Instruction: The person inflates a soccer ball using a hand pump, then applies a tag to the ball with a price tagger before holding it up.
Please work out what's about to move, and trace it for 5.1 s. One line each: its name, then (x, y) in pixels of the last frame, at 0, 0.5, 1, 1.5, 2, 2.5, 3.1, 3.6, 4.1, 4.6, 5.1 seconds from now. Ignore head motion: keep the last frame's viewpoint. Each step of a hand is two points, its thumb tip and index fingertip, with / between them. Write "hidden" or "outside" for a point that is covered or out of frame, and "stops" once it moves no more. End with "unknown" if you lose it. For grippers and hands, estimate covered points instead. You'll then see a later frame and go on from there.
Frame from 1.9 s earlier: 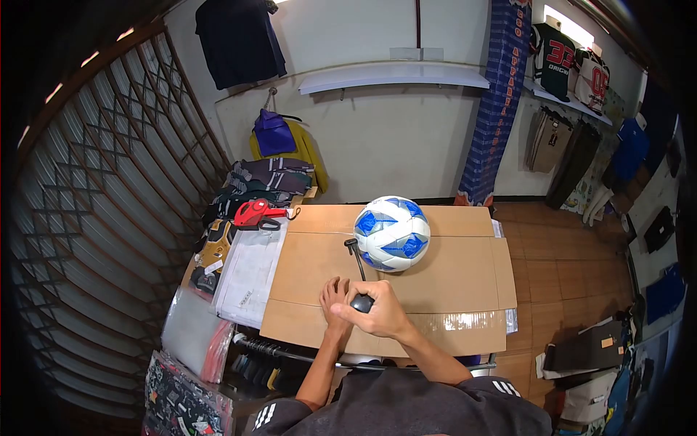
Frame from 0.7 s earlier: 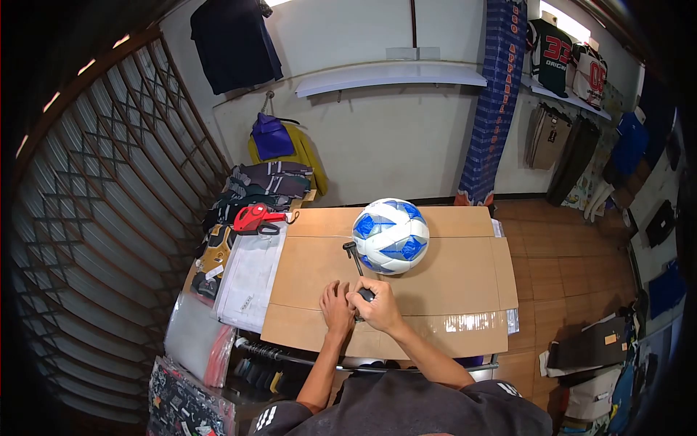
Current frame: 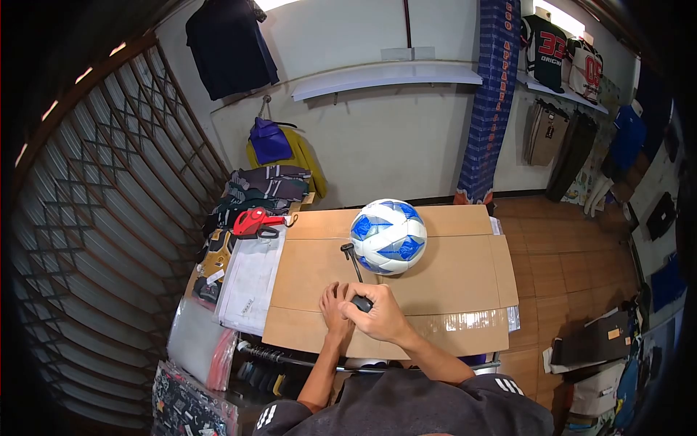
black hand pump with hose: (362, 303) (354, 303) (358, 303) (353, 302) (358, 300) (354, 301) (352, 299) (353, 306) (353, 301) (354, 312) (347, 308)
right hand: (342, 302)/(349, 309) (342, 300)/(347, 306) (341, 302)/(346, 308) (341, 300)/(345, 306) (341, 300)/(344, 303) (340, 299)/(344, 301) (336, 293)/(339, 296) (335, 303)/(346, 306) (340, 291)/(347, 297) (327, 310)/(340, 305) (332, 299)/(345, 305)

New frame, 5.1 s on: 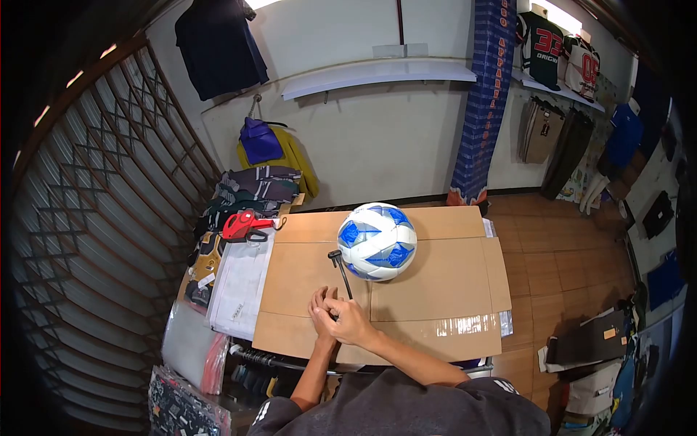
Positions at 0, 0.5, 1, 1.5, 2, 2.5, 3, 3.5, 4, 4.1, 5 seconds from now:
black hand pump with hose: (334, 315) (343, 320) (344, 309) (338, 307) (339, 309) (342, 304) (345, 307) (345, 301) (352, 313) (349, 312) (343, 317)
right hand: (317, 309)/(330, 315) (313, 324)/(326, 320) (329, 300)/(334, 304) (313, 299)/(323, 305) (313, 300)/(324, 307) (313, 293)/(323, 301) (301, 295)/(310, 303) (318, 291)/(329, 305) (300, 297)/(309, 310) (301, 293)/(309, 308) (293, 303)/(310, 314)

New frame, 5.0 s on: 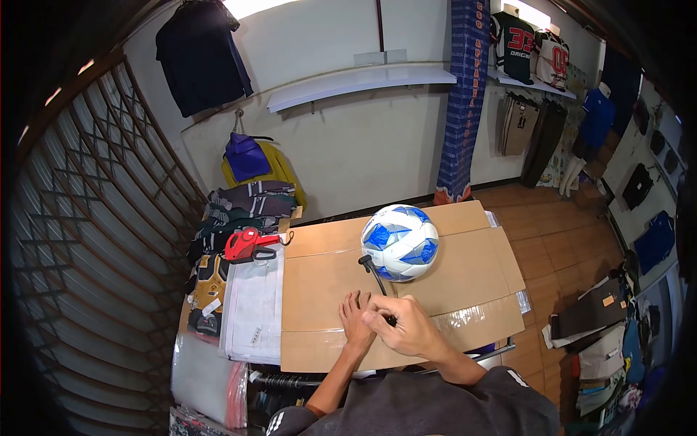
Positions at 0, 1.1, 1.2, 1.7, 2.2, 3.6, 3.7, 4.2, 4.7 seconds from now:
black hand pump with hose: (390, 319) (384, 313) (382, 313) (391, 319) (379, 315) (389, 325) (382, 321) (379, 318) (378, 310)

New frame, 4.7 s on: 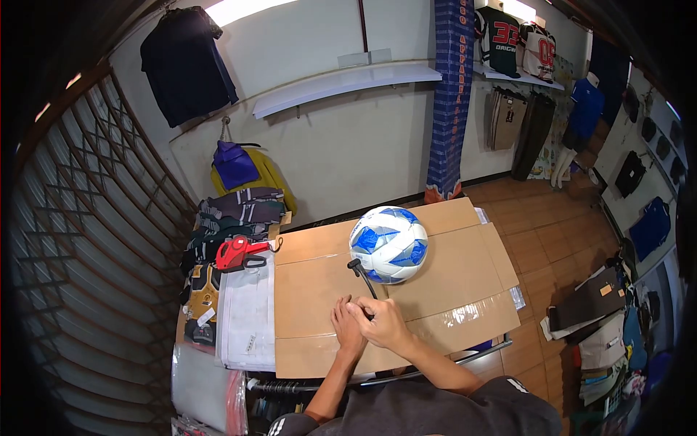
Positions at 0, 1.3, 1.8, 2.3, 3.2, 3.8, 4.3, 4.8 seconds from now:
black hand pump with hose: (368, 314) (374, 323) (372, 318) (381, 328) (374, 328) (369, 323) (374, 323) (368, 318)
right hand: (350, 304)/(360, 311) (351, 318)/(364, 321) (355, 307)/(364, 314) (350, 327)/(365, 327) (352, 326)/(362, 328) (350, 315)/(363, 322) (351, 316)/(361, 319) (352, 311)/(359, 315)

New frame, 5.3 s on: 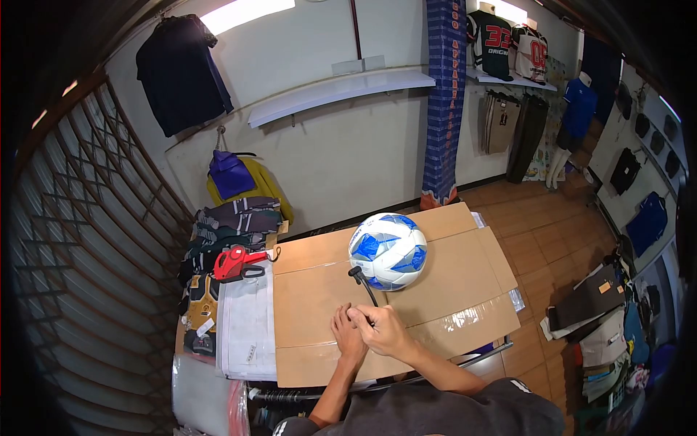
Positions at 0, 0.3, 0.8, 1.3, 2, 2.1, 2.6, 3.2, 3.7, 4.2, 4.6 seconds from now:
black hand pump with hose: (370, 322) (370, 322) (387, 330) (370, 327) (371, 322) (369, 325) (380, 336) (370, 331) stops
right hand: (351, 311)/(355, 319) (355, 314)/(359, 323) (366, 322)/(369, 331) (355, 320)/(361, 328) (353, 314)/(359, 321) (354, 318)/(361, 325) (351, 331)/(360, 332) (352, 325)/(361, 330) (348, 320)/(354, 323) (351, 326)/(358, 328) (349, 318)/(357, 322)

